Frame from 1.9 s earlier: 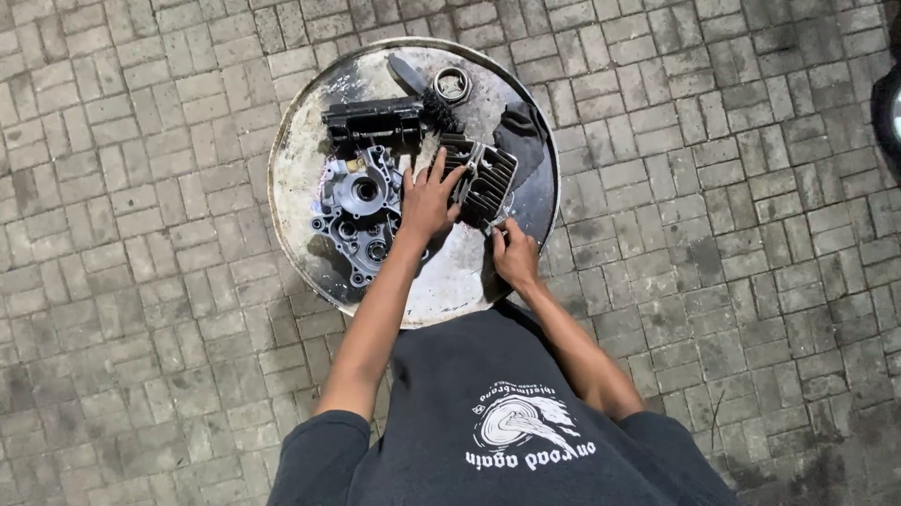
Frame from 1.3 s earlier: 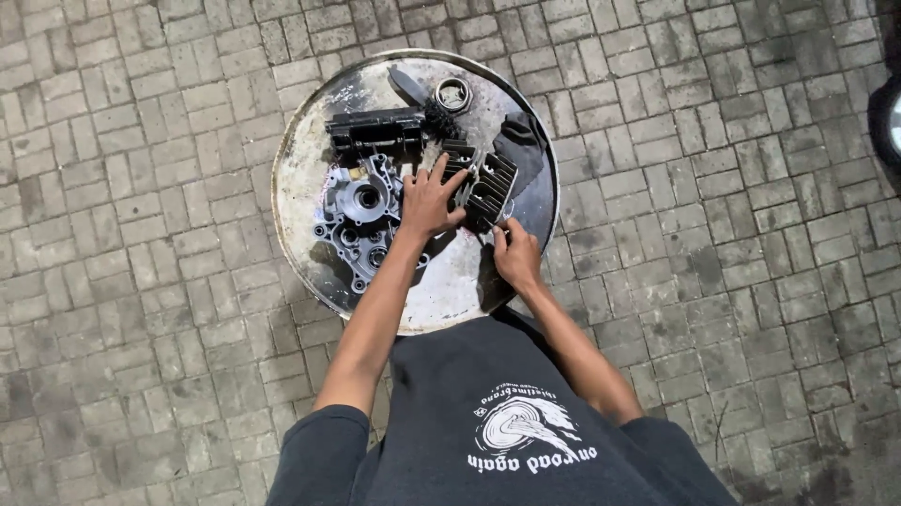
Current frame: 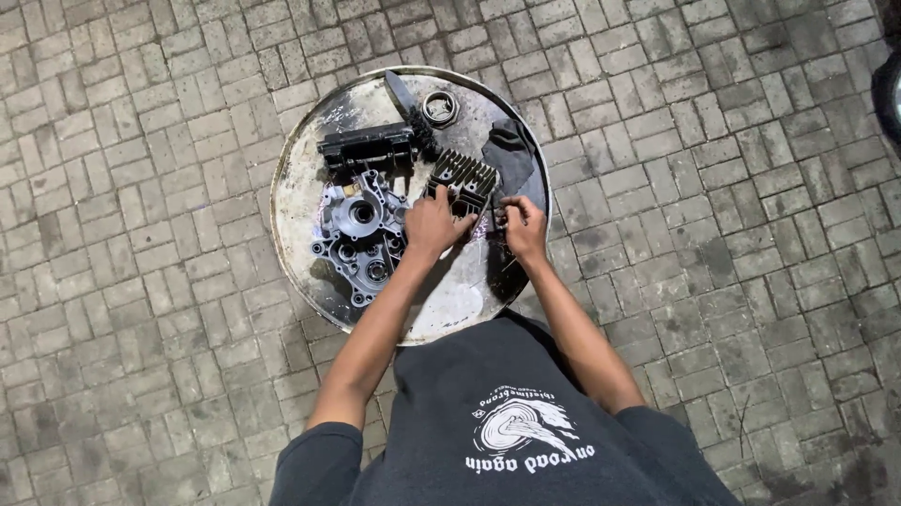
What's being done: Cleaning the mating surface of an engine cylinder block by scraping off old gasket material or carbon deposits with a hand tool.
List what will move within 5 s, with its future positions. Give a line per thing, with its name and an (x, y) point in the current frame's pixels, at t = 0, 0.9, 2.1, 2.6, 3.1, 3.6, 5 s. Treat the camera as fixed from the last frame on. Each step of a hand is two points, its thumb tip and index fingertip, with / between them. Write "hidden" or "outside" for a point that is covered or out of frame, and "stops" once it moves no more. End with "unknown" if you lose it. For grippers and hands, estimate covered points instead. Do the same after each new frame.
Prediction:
thin metal scraper: (504, 212) (494, 232) (490, 236) (493, 236) (498, 233) (509, 234) (469, 197)
left hand: (475, 217)/(442, 203) (474, 231)/(444, 186) (459, 242)/(444, 186) (465, 241)/(443, 186) (465, 240)/(446, 187) (465, 240)/(444, 188) (456, 241)/(444, 191)
right hand: (511, 206)/(500, 203) (503, 223)/(501, 239) (494, 231)/(488, 245) (491, 232)/(482, 243) (495, 234)/(485, 241) (502, 232)/(494, 241) (460, 190)/(456, 206)

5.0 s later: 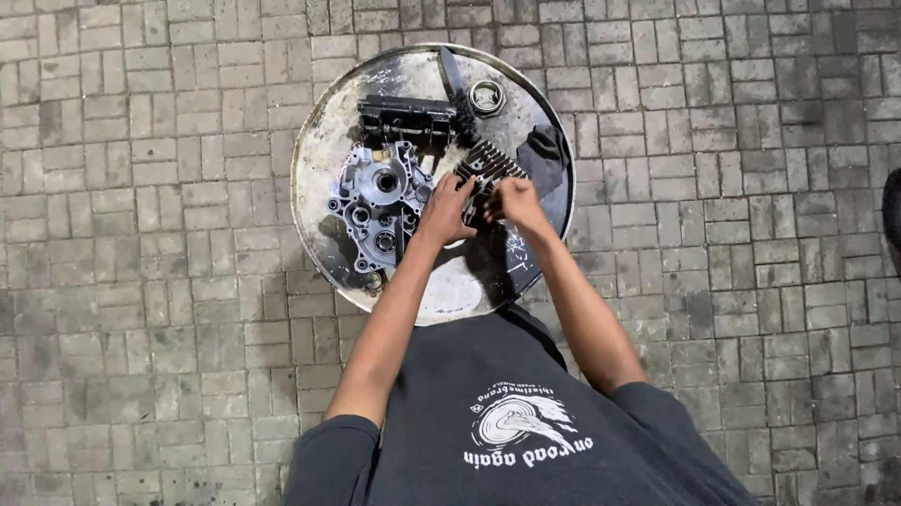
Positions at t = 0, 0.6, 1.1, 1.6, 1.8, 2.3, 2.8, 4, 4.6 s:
thin metal scraper: (498, 193) (489, 206) (502, 196) (492, 210) (483, 212) (482, 195) (484, 183) (526, 175) (515, 179)
left hand: (472, 232)/(474, 180) (464, 223)/(474, 181) (471, 232)/(474, 179) (472, 234)/(472, 180) (464, 223)/(473, 180) (461, 225)/(473, 178) (478, 223)/(477, 175) (495, 214)/(478, 167) (494, 218)/(470, 163)
right hand: (492, 183)/(483, 198) (490, 204)/(479, 213) (504, 190)/(492, 199) (496, 196)/(485, 211) (483, 203)/(476, 217) (484, 194)/(482, 207) (486, 179)/(492, 198) (526, 174)/(511, 175) (509, 178)/(518, 186)

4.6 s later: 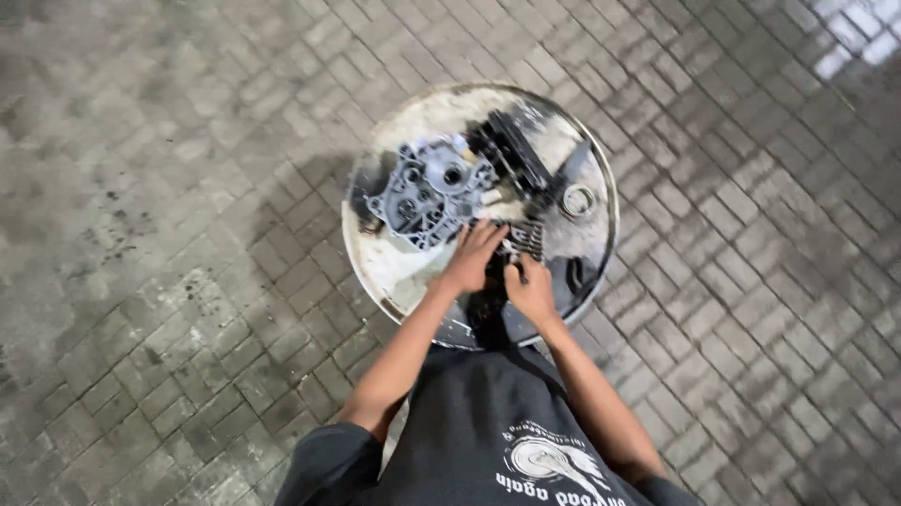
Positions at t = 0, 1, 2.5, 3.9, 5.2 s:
thin metal scraper: (518, 268) (517, 271) (505, 275) (504, 290) (496, 282)
left hand: (480, 277)/(507, 225) (482, 276)/(511, 232) (477, 272)/(507, 233) (478, 277)/(503, 236) (477, 275)/(494, 238)
right hand: (516, 263)/(515, 275) (511, 270)/(507, 271) (504, 276)/(503, 272) (503, 280)/(504, 277) (501, 271)/(505, 267)

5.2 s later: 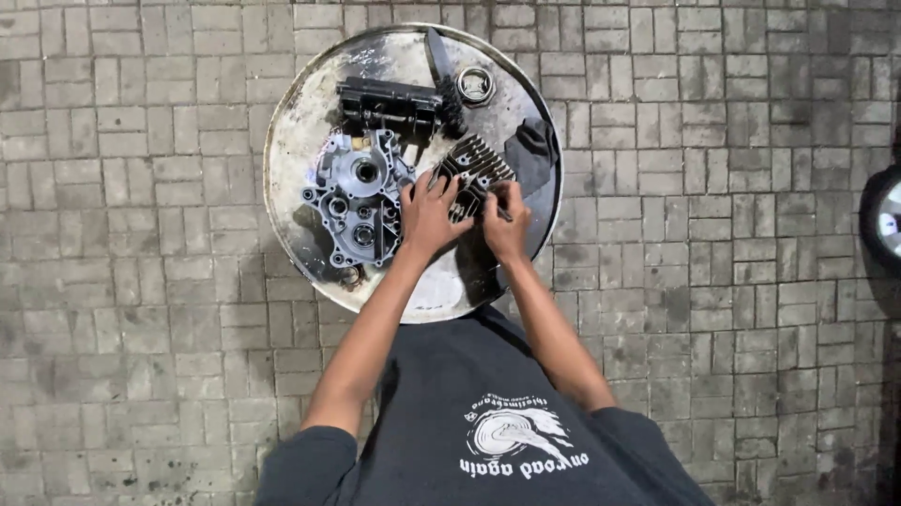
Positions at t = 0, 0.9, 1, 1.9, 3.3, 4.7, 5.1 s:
thin metal scraper: (498, 205) (505, 216) (505, 213) (508, 224) (500, 213) (485, 204) (488, 208)
right hand: (492, 194)/(492, 188) (501, 201)/(501, 195) (502, 195)/(504, 189) (503, 206)/(501, 202) (486, 206)/(488, 205) stops

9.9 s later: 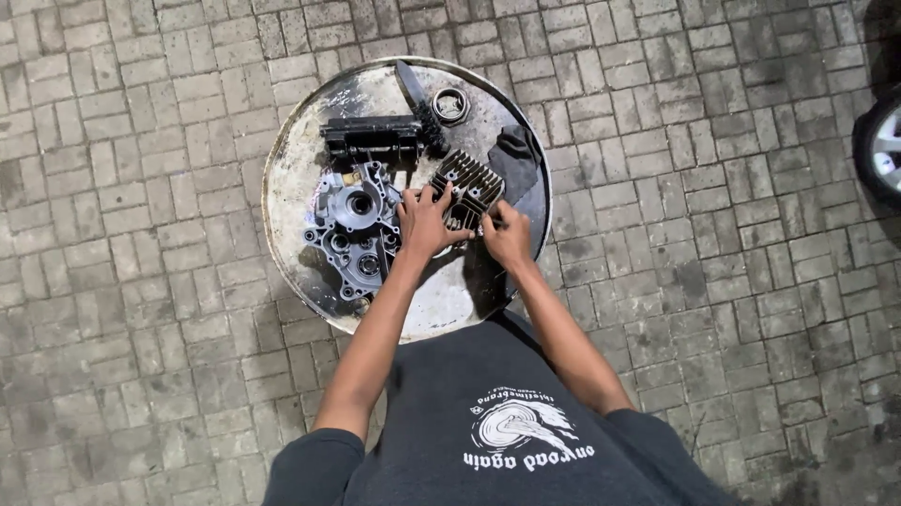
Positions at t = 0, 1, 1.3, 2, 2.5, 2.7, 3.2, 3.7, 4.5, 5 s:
right hand: (484, 216)/(486, 219) (481, 211)/(483, 214) (480, 211)/(484, 216) (488, 192)/(486, 210) (492, 203)/(494, 221) (486, 200)/(485, 216) (477, 200)/(482, 215) (493, 204)/(494, 219) (489, 207)/(495, 222) (480, 202)/(486, 215)

